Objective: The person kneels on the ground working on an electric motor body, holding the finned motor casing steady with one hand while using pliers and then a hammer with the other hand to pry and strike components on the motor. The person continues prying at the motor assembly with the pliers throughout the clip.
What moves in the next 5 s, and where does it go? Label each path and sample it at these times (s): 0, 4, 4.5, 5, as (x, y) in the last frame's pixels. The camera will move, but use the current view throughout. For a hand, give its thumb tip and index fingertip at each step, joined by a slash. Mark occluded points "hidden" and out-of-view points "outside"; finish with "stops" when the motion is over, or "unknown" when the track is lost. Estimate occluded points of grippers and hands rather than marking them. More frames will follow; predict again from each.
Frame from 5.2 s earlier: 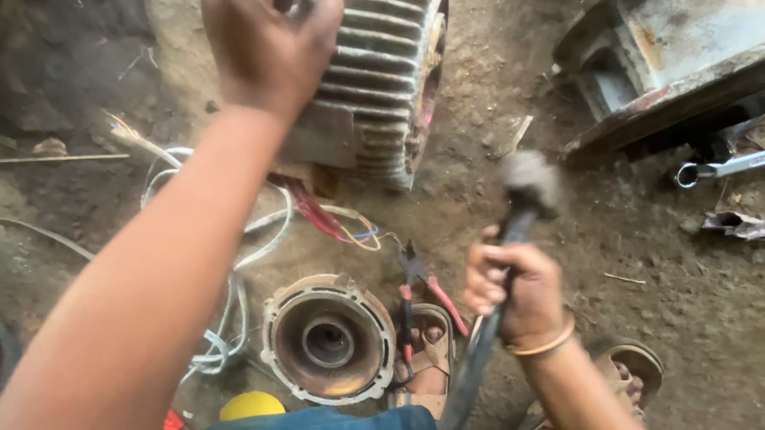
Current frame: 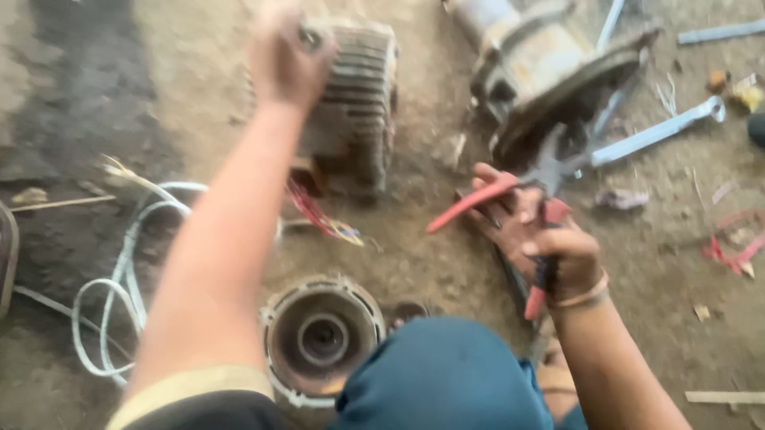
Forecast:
red-handled pliers: (535, 197) (403, 197) (401, 203) (392, 203)
right hand: (532, 250)/(525, 215) (388, 230)/(393, 208) (388, 239)/(391, 216) (375, 234)/(377, 206)

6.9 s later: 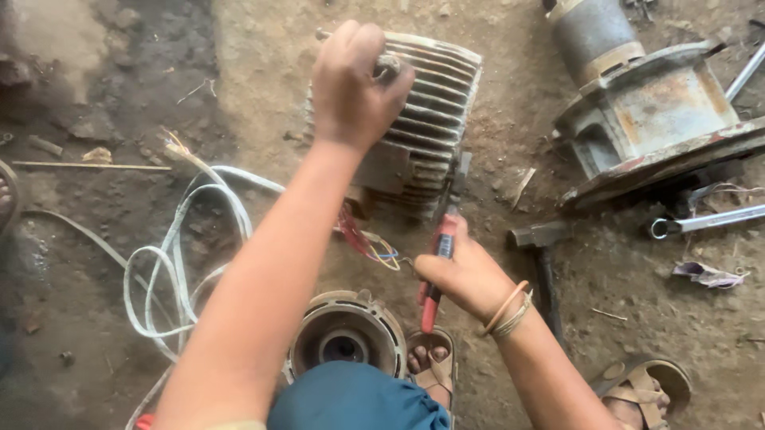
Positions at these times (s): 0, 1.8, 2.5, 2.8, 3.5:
finned motor casing: (398, 122) (322, 159) (396, 123) stops
left hand: (409, 52)/(383, 54) (325, 16)/(329, 20) (419, 56)/(388, 47) (412, 54)/(384, 56) (416, 55)/(386, 49)
right hand: (424, 263)/(435, 248) (356, 63)/(371, 59) (426, 232)/(422, 238) (415, 241)/(417, 228) (424, 253)/(428, 236)

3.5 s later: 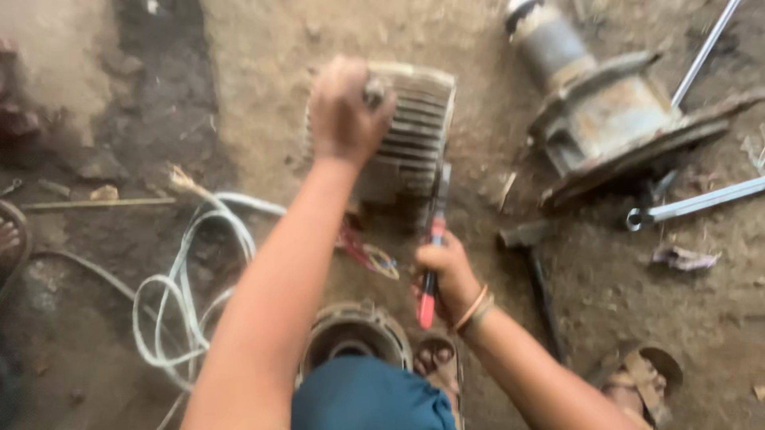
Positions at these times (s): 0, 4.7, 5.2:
red-handled pliers: (435, 235) (446, 243) (447, 254)
right hand: (420, 259)/(423, 243) (424, 276)/(435, 249) (428, 284)/(435, 263)

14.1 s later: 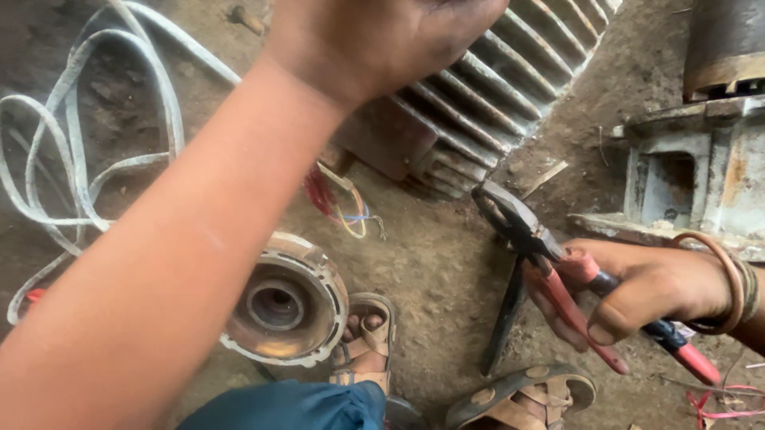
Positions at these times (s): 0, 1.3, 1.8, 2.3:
red-handled pliers: (571, 269) (542, 245) (511, 300) (438, 244)
right hand: (599, 333)/(571, 321) (559, 294)/(554, 262) (513, 359)/(475, 337) (399, 274)/(396, 255)

